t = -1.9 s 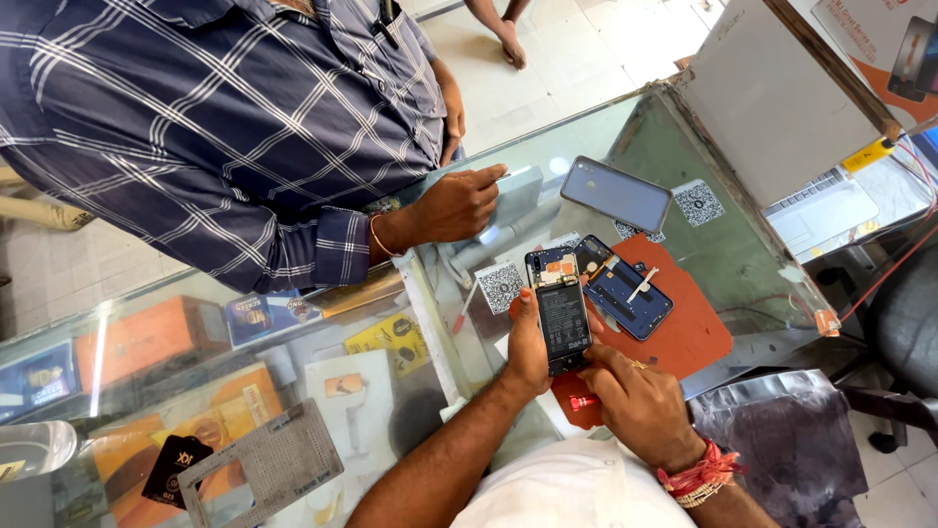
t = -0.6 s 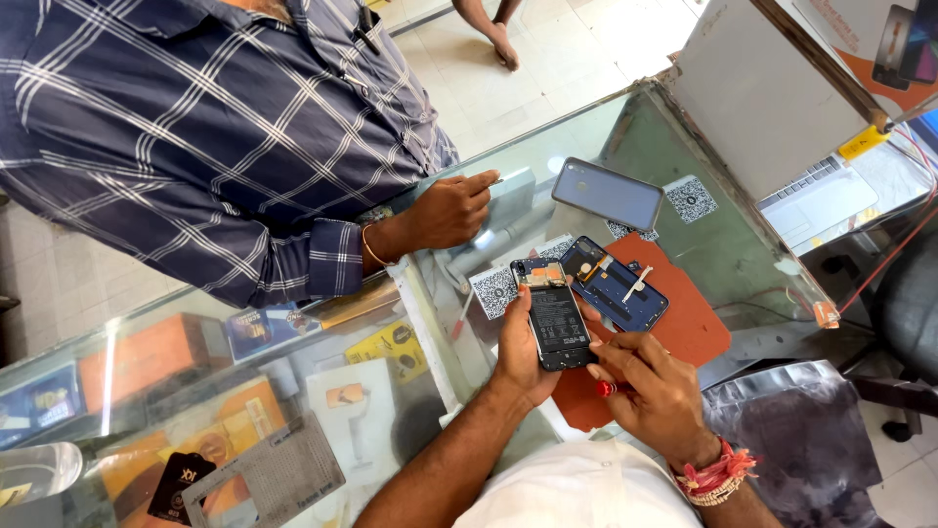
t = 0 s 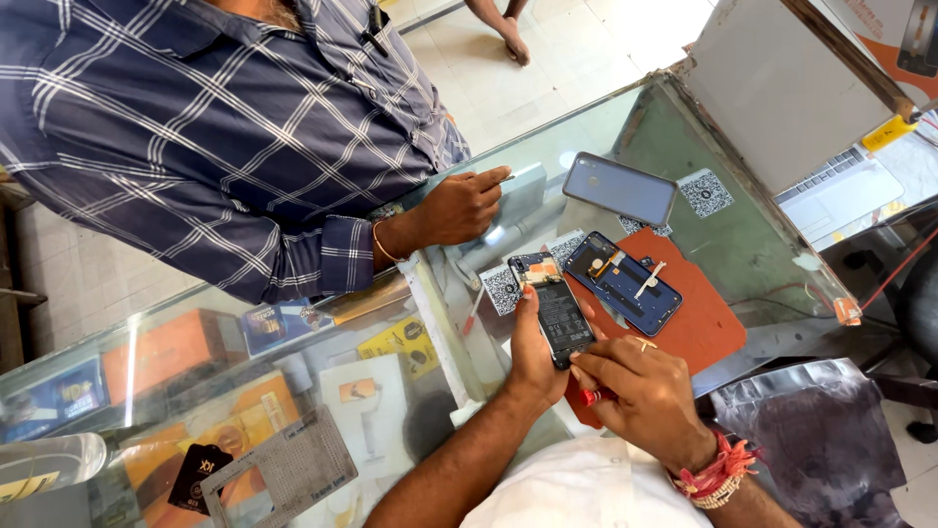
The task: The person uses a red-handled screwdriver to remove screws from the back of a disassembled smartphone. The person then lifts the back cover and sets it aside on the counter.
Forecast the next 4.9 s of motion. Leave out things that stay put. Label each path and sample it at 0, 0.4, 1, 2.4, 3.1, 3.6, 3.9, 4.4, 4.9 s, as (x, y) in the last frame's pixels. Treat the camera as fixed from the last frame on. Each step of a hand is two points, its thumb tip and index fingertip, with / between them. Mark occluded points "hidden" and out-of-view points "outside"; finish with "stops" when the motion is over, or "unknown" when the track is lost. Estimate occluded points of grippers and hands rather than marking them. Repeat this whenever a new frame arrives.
opened smartphone with exposed battery: (553, 308) (522, 303) (504, 311) (512, 311) (547, 308) (547, 306) (550, 306) (555, 310) (568, 309)
red-handled screwdriver: (592, 395) (654, 368) (624, 411) (625, 424) (621, 400) (729, 345) (726, 326) (668, 384) (598, 417)
small black speaker cover: (573, 355) (562, 339) (560, 324) (562, 330) (578, 353) (659, 305) (649, 298) (635, 303) (635, 303)
left hand: (520, 289)/(570, 299) (503, 300)/(530, 258) (531, 307)/(518, 273) (528, 300)/(527, 273) (526, 295)/(574, 285) (502, 295)/(583, 277) (505, 299)/(590, 277) (504, 307)/(601, 281) (518, 305)/(607, 285)
right hand: (589, 378)/(578, 357) (650, 356)/(621, 355) (592, 387)/(608, 376) (592, 399)/(603, 379) (587, 366)/(586, 345) (671, 315)/(678, 299) (669, 313)/(673, 298) (646, 332)/(651, 322) (584, 390)/(572, 359)

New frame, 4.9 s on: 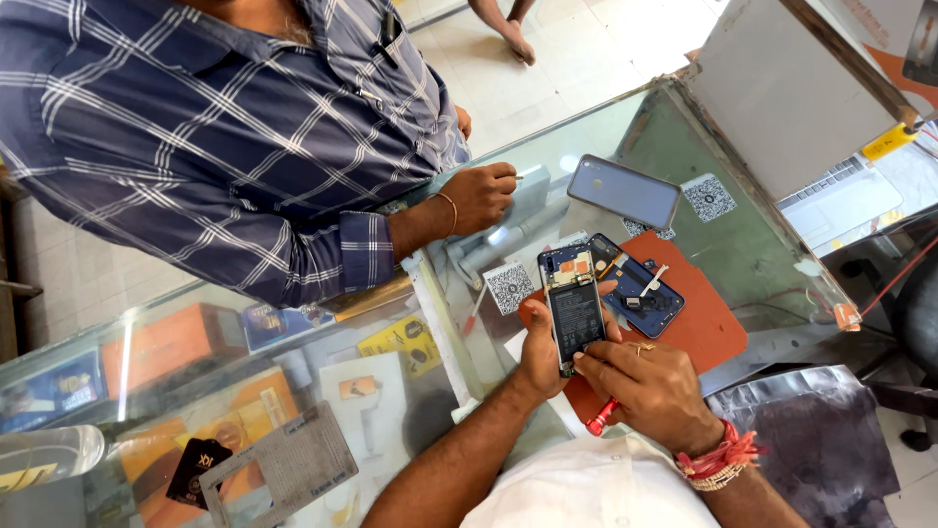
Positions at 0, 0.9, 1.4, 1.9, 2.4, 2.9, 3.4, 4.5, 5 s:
red-handled screwdriver: (604, 415) (591, 416) (617, 410) (605, 411) (614, 388) (659, 335) (665, 332) (675, 325) (673, 330)
small green circuit board: hidden hidden (572, 353) (571, 354) (574, 352) (593, 335) (604, 336) stops
left hand: (524, 304)/(611, 285) (528, 301)/(602, 286) (507, 285)/(594, 282) (511, 282)/(598, 284) (518, 283)/(597, 286) (579, 321)/(593, 279) (596, 331)/(603, 281) (604, 335)/(594, 290) (601, 335)/(593, 291)
right hand: (590, 389)/(577, 358) (593, 406)/(579, 359) (587, 373)/(591, 356) (589, 381)/(586, 350) (599, 348)/(599, 338) (618, 333)/(611, 343) (623, 334)/(621, 356) (635, 332)/(628, 345) (630, 334)/(621, 348)

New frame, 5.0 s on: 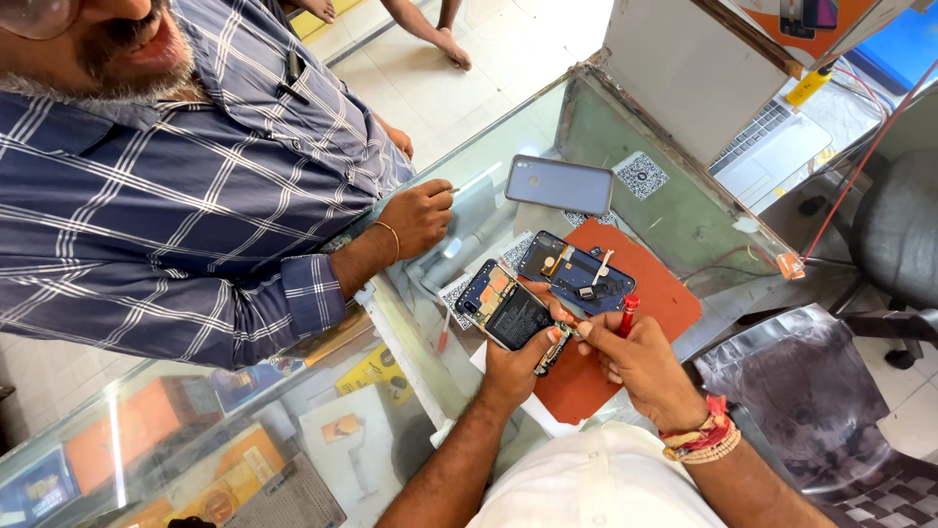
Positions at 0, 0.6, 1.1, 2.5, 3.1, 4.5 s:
red-handled screwdriver: (627, 315) (613, 311) (624, 329) (629, 336) (642, 330) (606, 336)
left hand: (558, 332)/(544, 291) (560, 335)/(547, 292) (554, 332)/(539, 287) (542, 329)/(530, 281) (527, 321)/(524, 277) (501, 311)/(523, 277)
right hand: (588, 326)/(582, 341) (593, 322)/(588, 338) (593, 330)/(587, 327) (595, 335)/(589, 323) (606, 332)/(602, 318) (590, 340)/(585, 319)

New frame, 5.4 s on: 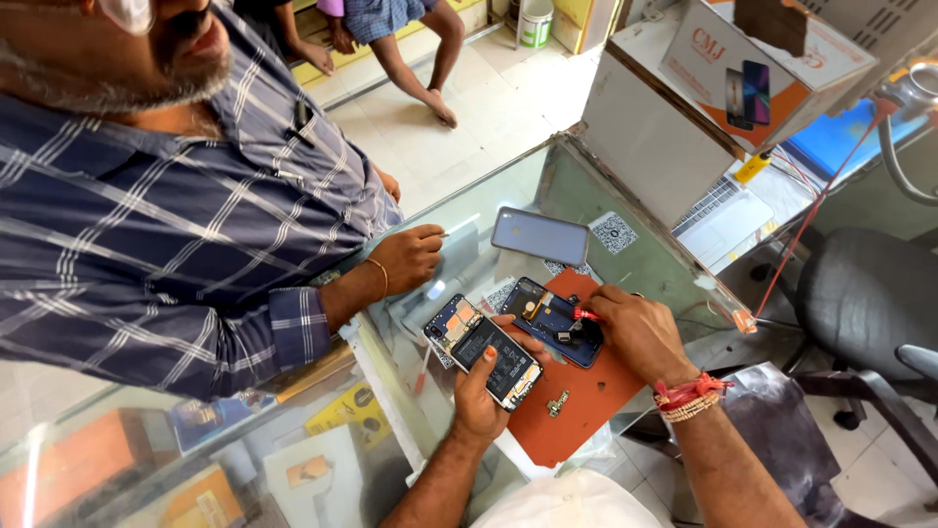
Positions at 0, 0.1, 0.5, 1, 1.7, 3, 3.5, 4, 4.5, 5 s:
opened smartphone with exposed battery: (482, 351) (479, 349) (479, 347) (487, 348) (482, 342) (567, 317) (556, 318) (568, 310) (554, 329) (468, 330)
red-handled screwdriver: (588, 314) (590, 316) (587, 325) (582, 302) (604, 284) (591, 336) (585, 336) (593, 330) (588, 362) (581, 397)
left hand: (490, 347)/(510, 318) (486, 346)/(506, 318) (485, 342)/(505, 313) (495, 346)/(510, 319) (489, 339)/(509, 312) (476, 346)/(484, 319) (482, 338)/(491, 318) (515, 335)/(515, 337) (527, 347)/(546, 325) (464, 347)/(464, 326)
right hand: (596, 318)/(582, 306) (596, 322)/(587, 312) (587, 329)/(584, 317) (586, 306)/(568, 293) (585, 297)/(593, 293) (577, 361)/(601, 314) (572, 359)/(593, 311) (576, 352)/(596, 301) (563, 380)/(588, 326) (590, 397)/(563, 376)

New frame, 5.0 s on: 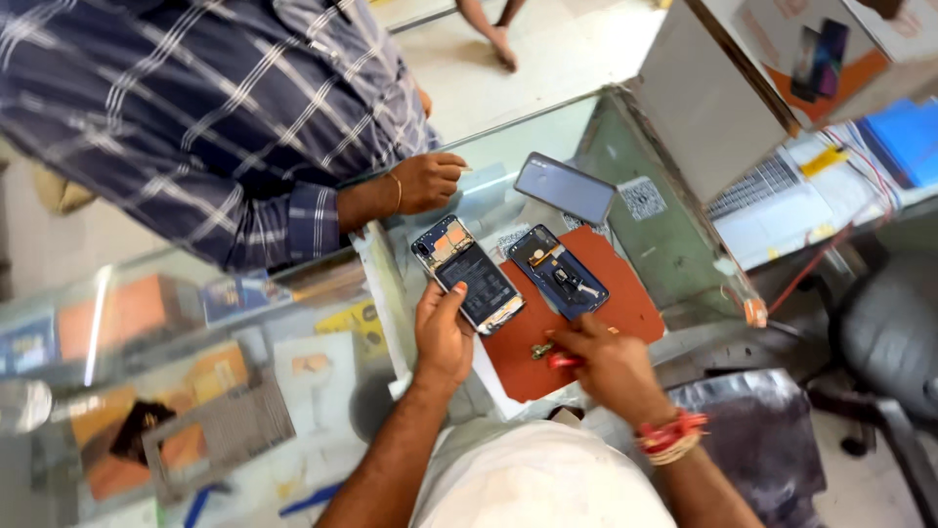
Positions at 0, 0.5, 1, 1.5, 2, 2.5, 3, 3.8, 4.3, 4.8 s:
opened smartphone with exposed battery: (467, 274) (511, 292) (546, 276) (552, 278) (551, 285) (551, 285) (551, 285) (551, 285) (551, 285) (548, 277)
red-handled screwdriver: (566, 361) (633, 314) (643, 290) (622, 290) (644, 309) (734, 461) (704, 512) hidden hidden (566, 302)
small green circuit board: (542, 351) (606, 308) (608, 287) (588, 293) hidden hidden hidden hidden hidden hidden
dark plastic chair: (755, 447) (755, 447) (755, 447) (755, 447) (755, 447) (866, 524) outside hidden hidden hidden
left hand: (460, 289)/(464, 269) (509, 304)/(509, 289) (550, 292)/(539, 292) (551, 295)/(537, 309) (515, 315)/(517, 313) (489, 338)/(489, 338) (505, 315)/(508, 320) (517, 329)/(526, 330) (526, 311)/(529, 304) (503, 307)/(502, 296)
right hand: (575, 363)/(552, 337) (626, 314)/(618, 307) (623, 295)/(620, 287) (601, 298)/(597, 292) (646, 307)/(639, 290) (712, 450)/(744, 450) (683, 495)/(720, 510) unknown

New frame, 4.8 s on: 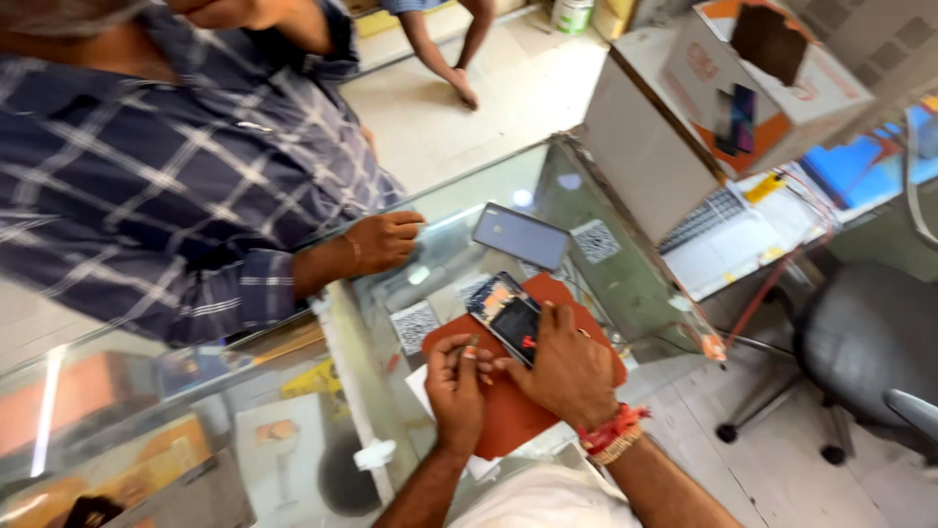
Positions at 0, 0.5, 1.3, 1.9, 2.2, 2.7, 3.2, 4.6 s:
opened smartphone with exposed battery: (511, 318) (516, 315) (536, 316) (542, 329) (537, 324) (537, 328) (537, 322) (542, 321)
red-handled screwdriver: (531, 343) (541, 329) (557, 342) (567, 350) (561, 343) stops
small green circuit board: hidden (477, 345) (499, 357) (514, 365) (510, 369) (502, 372) (509, 376) (511, 372)
left hand: (470, 350)/(469, 338) (484, 349)/(485, 337) (497, 352)/(505, 350) (502, 366)/(503, 347) (502, 378)/(501, 360) (498, 386)/(492, 363) (505, 393)/(501, 365) (494, 384)/(500, 371)
right hand: (497, 363)/(553, 304) (520, 355)/(559, 324) (539, 356)/(580, 330) (540, 367)/(581, 339) (535, 363)/(578, 337) (530, 366)/(575, 327) (532, 362)/(575, 325) (535, 359)/(582, 325)

